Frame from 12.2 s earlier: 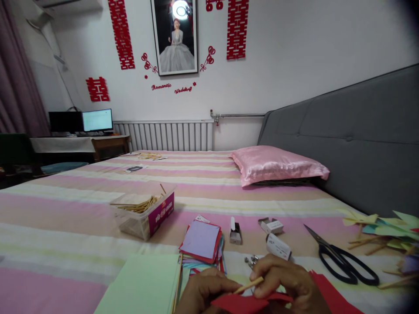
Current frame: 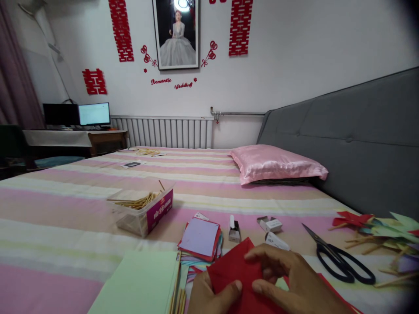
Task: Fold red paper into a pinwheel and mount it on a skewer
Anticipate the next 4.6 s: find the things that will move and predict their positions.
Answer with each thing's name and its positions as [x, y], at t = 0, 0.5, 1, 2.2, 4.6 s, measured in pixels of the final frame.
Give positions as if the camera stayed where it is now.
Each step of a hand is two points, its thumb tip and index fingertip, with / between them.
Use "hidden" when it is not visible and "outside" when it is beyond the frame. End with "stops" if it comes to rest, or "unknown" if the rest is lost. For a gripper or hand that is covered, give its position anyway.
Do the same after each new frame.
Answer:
red paper square: [238, 279] [228, 272] [222, 271] [225, 264] [240, 284]
left hand: [244, 282]/[246, 279] [226, 263]/[227, 267] [220, 259]/[223, 267] [224, 261]/[226, 270] unknown
right hand: [257, 285]/[245, 264] [255, 266]/[249, 230] unknown

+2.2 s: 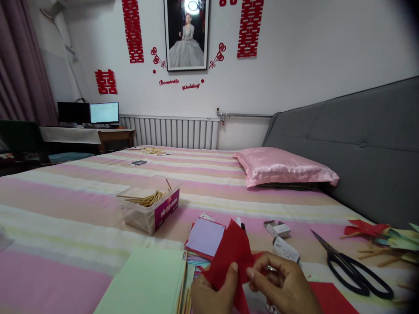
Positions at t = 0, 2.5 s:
red paper square: [234, 265] [250, 286]
right hand: [244, 268]/[256, 280] [257, 290]/[248, 253]

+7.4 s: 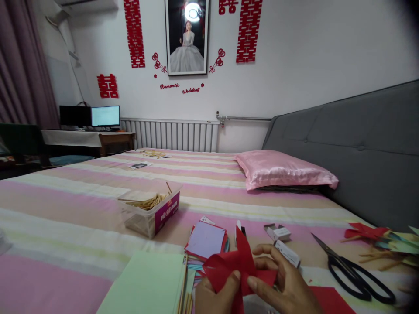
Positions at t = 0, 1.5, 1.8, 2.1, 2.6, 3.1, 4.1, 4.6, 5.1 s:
red paper square: [238, 270] [255, 298] [227, 279] [227, 279] [229, 267] [237, 268] [235, 269] [248, 281] [264, 298]
right hand: [250, 274]/[254, 258] outside/[249, 264] [264, 271]/[257, 254] unknown

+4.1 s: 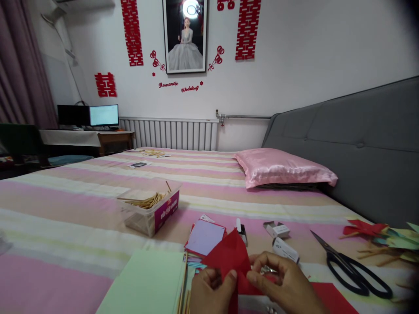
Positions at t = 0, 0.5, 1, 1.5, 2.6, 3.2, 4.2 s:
red paper square: [234, 266] [247, 278] [263, 294] [255, 295] [257, 295] [256, 293] [244, 276]
right hand: [246, 271]/[254, 278] [269, 252]/[262, 246] [281, 300]/[277, 303] [276, 305]/[268, 309] [268, 300]/[264, 301] [261, 298]/[264, 288] [252, 285]/[264, 286]

